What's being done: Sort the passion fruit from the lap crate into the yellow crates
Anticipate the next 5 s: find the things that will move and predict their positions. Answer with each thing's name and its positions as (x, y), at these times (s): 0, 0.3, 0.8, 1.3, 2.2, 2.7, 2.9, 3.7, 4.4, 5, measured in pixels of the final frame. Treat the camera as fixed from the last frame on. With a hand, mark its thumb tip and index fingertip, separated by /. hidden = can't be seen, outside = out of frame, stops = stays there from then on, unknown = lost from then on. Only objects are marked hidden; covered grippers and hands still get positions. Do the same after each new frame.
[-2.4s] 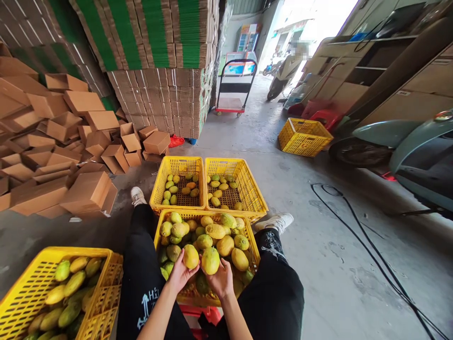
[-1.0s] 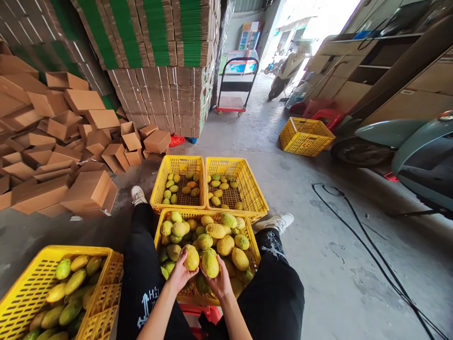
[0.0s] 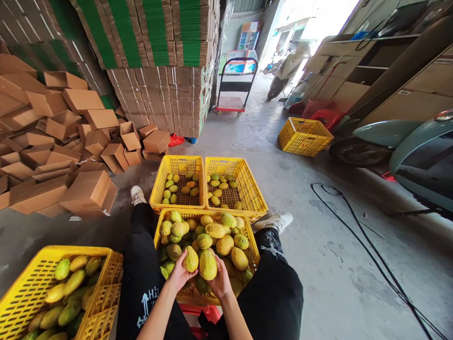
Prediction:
yellow oval fruit: (190, 259) (189, 254) (188, 260) (182, 269) (214, 190) stops
yellow oval fruit: (207, 264) (209, 258) (207, 262) (204, 246) (182, 200) stops
pale yellow-green fruit: (178, 229) (178, 229) (178, 229) (178, 229) (178, 229) (178, 229) (178, 229) (178, 229) (179, 230) (176, 252)
green and yellow fruit: hidden hidden hidden hidden hidden hidden hidden hidden (198, 246) (189, 275)
left hand: (187, 250)/(192, 252) (183, 249)/(189, 246) (185, 251)/(191, 254) (180, 257)/(181, 260) (204, 193)/(220, 198) unknown
right hand: (215, 256)/(211, 250) (218, 255)/(212, 249) (213, 257)/(212, 250) (212, 236)/(206, 236) (217, 262)/(211, 259) (215, 262)/(210, 259) (214, 262)/(210, 259) (201, 251)/(197, 236) (196, 248)/(198, 239) (188, 286)/(185, 265)

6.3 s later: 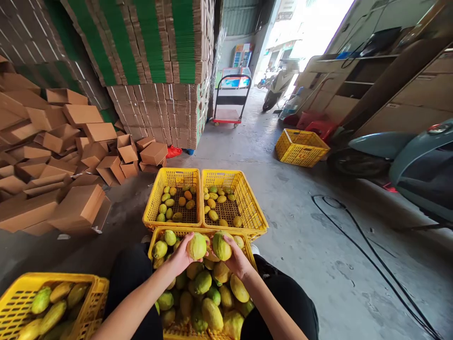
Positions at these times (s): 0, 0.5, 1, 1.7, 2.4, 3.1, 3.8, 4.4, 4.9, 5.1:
pale yellow-green fruit: (197, 246) (187, 234) (193, 242) (191, 240) (188, 236) (188, 236) (189, 236) stops
green and yellow fruit: (222, 246) (230, 244) (219, 245) (222, 245) (226, 242) (223, 239) (226, 239) (228, 240) (225, 239) (223, 238)
left hand: (193, 232)/(201, 238) (181, 226)/(188, 227) (188, 230)/(197, 233) (187, 228)/(196, 231) (181, 224)/(193, 229) (181, 228)/(187, 227) (184, 228)/(191, 230) (186, 227)/(192, 223) (185, 229)/(194, 229) (185, 229)/(192, 228)
right hand: (223, 235)/(218, 235) (236, 235)/(222, 234) (225, 236)/(215, 234) (225, 234)/(217, 233) (230, 232)/(223, 232) (232, 233)/(222, 228) (231, 231)/(227, 230) (232, 230)/(226, 228) stops

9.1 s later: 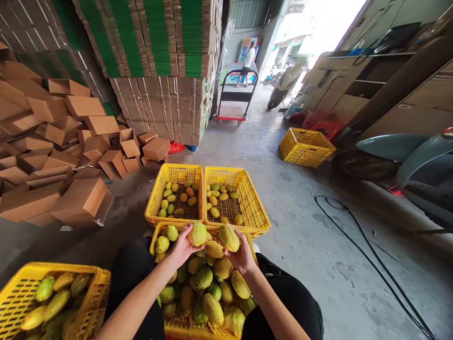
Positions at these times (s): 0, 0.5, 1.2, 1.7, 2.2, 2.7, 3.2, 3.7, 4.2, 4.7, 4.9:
left hand: (193, 225)/(195, 224) (189, 224)/(196, 224) (190, 227)/(197, 225) (188, 224)/(195, 226) (189, 224)/(195, 227) (187, 224)/(195, 224) (186, 223)/(194, 222) (188, 223)/(194, 224) (186, 224)/(193, 225) (185, 220)/(192, 221) (184, 220)/(192, 221)

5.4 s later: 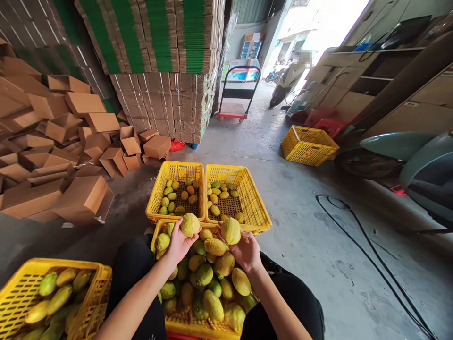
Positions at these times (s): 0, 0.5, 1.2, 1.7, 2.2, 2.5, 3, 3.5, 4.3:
pale yellow-green fruit: (190, 225) (196, 230) (192, 224) (195, 228) stops
left hand: (184, 218)/(192, 217) (190, 223)/(198, 223) (187, 220)/(191, 215) (188, 221)/(194, 219) (192, 221)/(199, 224) stops
right hand: (241, 229)/(232, 219) (234, 228)/(229, 223) (234, 229)/(235, 218) (240, 229)/(234, 218) (233, 228)/(230, 221) (236, 228)/(233, 220) (233, 228)/(229, 223) (231, 229)/(231, 222) (230, 231)/(230, 225)

